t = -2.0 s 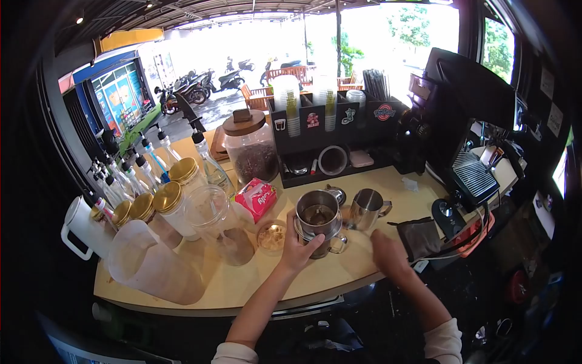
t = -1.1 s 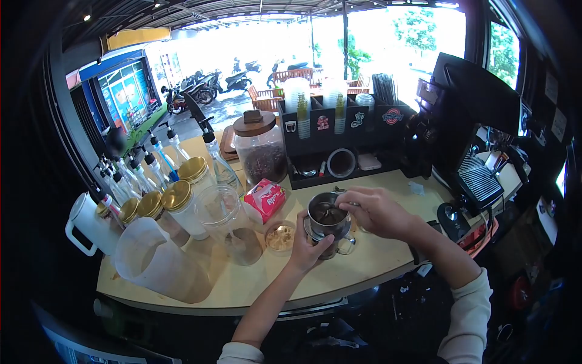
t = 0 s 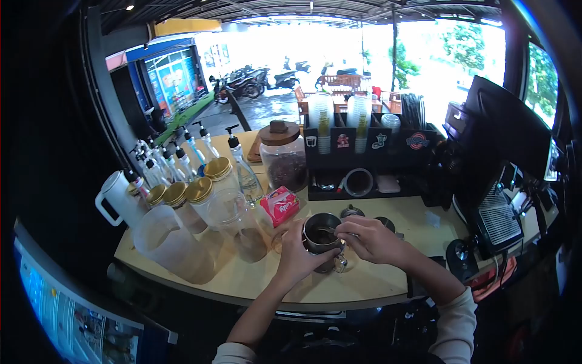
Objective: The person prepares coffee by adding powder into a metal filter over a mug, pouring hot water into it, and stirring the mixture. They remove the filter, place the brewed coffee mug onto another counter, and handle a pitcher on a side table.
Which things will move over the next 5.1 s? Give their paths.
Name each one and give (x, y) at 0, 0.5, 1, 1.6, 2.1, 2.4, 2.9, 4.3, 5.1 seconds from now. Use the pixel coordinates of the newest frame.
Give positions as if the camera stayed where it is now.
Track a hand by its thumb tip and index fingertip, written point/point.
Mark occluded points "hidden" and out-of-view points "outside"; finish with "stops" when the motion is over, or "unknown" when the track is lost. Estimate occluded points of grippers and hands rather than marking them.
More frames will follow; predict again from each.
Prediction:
metal coffee filter cup: (322, 234) (322, 229) (333, 228) (334, 225) (328, 224) (323, 219) (327, 218) (324, 226) (322, 229)
metal spoon: (338, 235) (336, 237) (353, 235) (353, 231) (348, 225) (348, 225) (349, 223) (344, 224) (337, 227)
left hand: (337, 248)/(313, 217) (325, 249)/(311, 208) (335, 252)/(332, 206) (335, 250)/(333, 203) (329, 246)/(329, 201) (327, 243)/(318, 199) (331, 241)/(320, 197) (327, 250)/(325, 206) (340, 241)/(310, 213)
right hand: (341, 238)/(338, 232) (349, 242)/(342, 236) (356, 241)/(353, 235) (364, 229)/(357, 227) (357, 226)/(351, 225) (355, 231)/(352, 231) (354, 230)/(350, 229) (347, 226)/(344, 225) (339, 230)/(336, 229)

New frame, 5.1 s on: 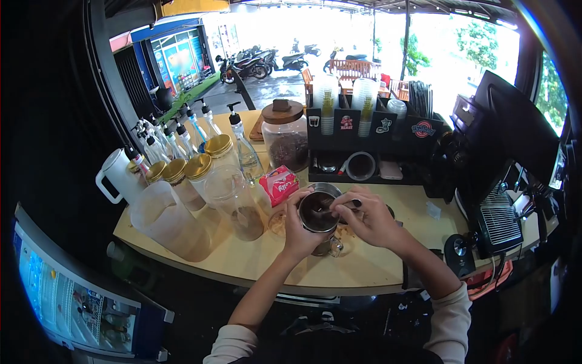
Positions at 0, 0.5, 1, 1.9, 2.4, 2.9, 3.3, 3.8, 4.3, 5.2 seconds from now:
metal coffee filter cup: (319, 210) (323, 205) (325, 202) (322, 200) (323, 199) (324, 202) (326, 203) (327, 202) (325, 206) (326, 207)
metal spoon: (335, 209) (342, 211) (344, 209) (343, 204) (338, 210) (343, 204) (344, 206) (349, 201) (346, 200) (343, 203)
left hand: (337, 224)/(308, 193) (331, 226)/(316, 183) (332, 224)/(323, 180) (332, 220)/(318, 178) (337, 218)/(315, 179) (336, 221)/(313, 182) (335, 219)/(316, 183) (333, 226)/(320, 182) (327, 231)/(328, 186) (335, 226)/(321, 188)
right hand: (337, 212)/(334, 211) (347, 213)/(341, 212) (348, 215)/(343, 212) (347, 208)/(345, 206) (339, 217)/(338, 213) (345, 210)/(342, 207) (345, 212)/(343, 208) (351, 205)/(346, 205) (347, 205)/(344, 204) (344, 204)/(341, 205)

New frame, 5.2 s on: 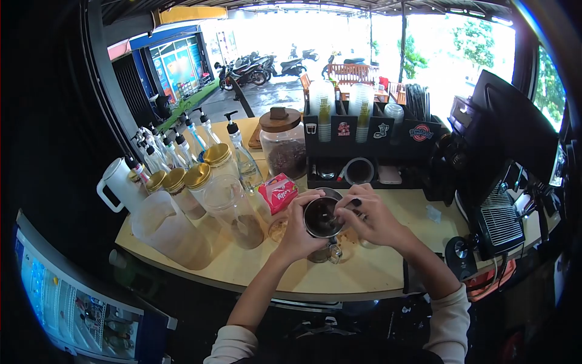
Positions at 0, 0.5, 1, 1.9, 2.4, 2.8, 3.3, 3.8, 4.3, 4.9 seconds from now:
left hand: (333, 233)/(318, 196) (334, 234)/(314, 198) (326, 231)/(320, 192) (333, 232)/(316, 193) (341, 228)/(309, 195) (343, 225)/(306, 197) (339, 219)/(302, 195) (328, 225)/(306, 188) (318, 233)/(315, 189) (318, 236)/(316, 192)
right hand: (341, 212)/(338, 213) (337, 219)/(335, 217) (344, 214)/(341, 213) (343, 218)/(341, 216) (342, 214)/(338, 213) (345, 210)/(341, 207) (342, 200)/(336, 202) (343, 206)/(338, 204) (341, 209)/(338, 206) (336, 210)/(333, 208)

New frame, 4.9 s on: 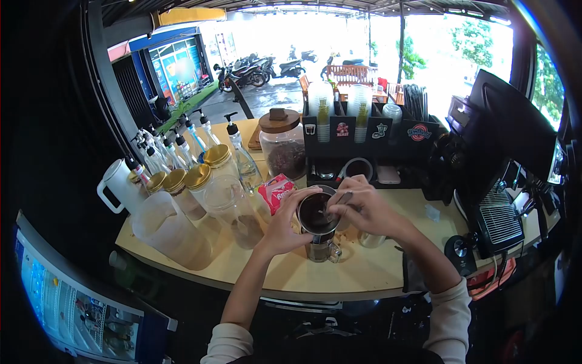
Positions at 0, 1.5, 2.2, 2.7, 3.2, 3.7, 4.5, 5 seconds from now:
metal spoon: (335, 207) (331, 203) (299, 199) (286, 200) (285, 201) (287, 200) stops
small steel pitcher: (371, 235) (371, 235) (375, 227) (374, 206) (345, 187) (333, 189) stops
left hand: (317, 235)/(315, 191) (305, 223)/(298, 187) (300, 197)/(301, 194) (284, 195)/(283, 192) stops
right hand: (335, 209)/(332, 207) (330, 205)/(333, 201) (393, 225)/(393, 233) (395, 195)/(400, 203) (357, 170)/(373, 172) (338, 174)/(355, 170) (334, 174)/(348, 170) (332, 175)/(347, 171)

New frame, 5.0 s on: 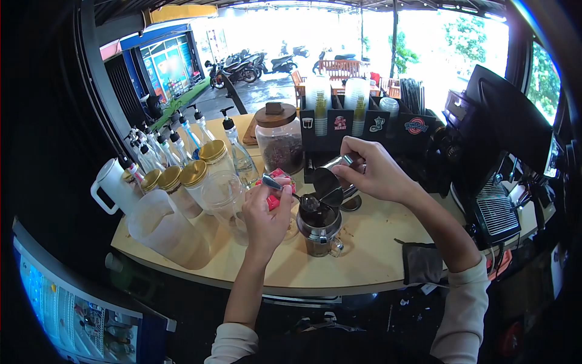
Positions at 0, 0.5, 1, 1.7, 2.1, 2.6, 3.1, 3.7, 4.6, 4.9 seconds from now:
metal spoon: (291, 193) (284, 192) (277, 193) (288, 197) (281, 195) (286, 194) (292, 196) (293, 197) (302, 201) (307, 199)
small steel pitcher: (334, 183) (324, 182) (323, 179) (314, 189) (313, 185) (337, 182) (344, 196) (352, 187) (372, 221) (382, 220)
left hand: (288, 189)/(287, 183) (281, 188)/(279, 184) (273, 189)/(271, 184) (285, 193)/(284, 187) (280, 193)/(277, 187) (285, 192)/(283, 186) (290, 192)/(289, 186) (291, 194)/(290, 188) (302, 201)/(302, 196) (307, 199)/(308, 194)
right hand: (336, 168)/(350, 164) (329, 168)/(344, 162) (331, 161)/(348, 157) (328, 165)/(346, 160) (325, 165)/(340, 156) (343, 158)/(359, 152) (360, 165)/(376, 162) (352, 160)/(369, 157) (385, 208)/(389, 214) (383, 203)/(387, 194)

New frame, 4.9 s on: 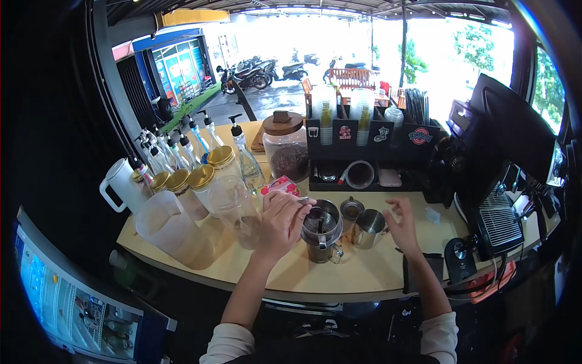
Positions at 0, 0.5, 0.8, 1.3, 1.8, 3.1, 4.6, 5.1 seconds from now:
metal coffee filter cup: (322, 223) (322, 223) (320, 221) (325, 213) stops
metal spoon: (307, 206) (338, 209) (333, 219) (333, 221) (335, 224) (338, 218) (332, 200) (325, 201)
left hand: (308, 206)/(309, 201) (306, 224)/(295, 189) (319, 242)/(312, 200) (323, 237)/(316, 192) (323, 234)/(320, 189) (321, 236)/(326, 194) (319, 231)/(320, 190) (320, 231)/(322, 191)
right hand: (384, 212)/(388, 203) (342, 212)/(337, 205) (336, 227)/(332, 218) (334, 236)/(334, 227) (336, 235)/(335, 229) (342, 216)/(336, 215) (332, 194)/(335, 200) (322, 198)/(325, 202)

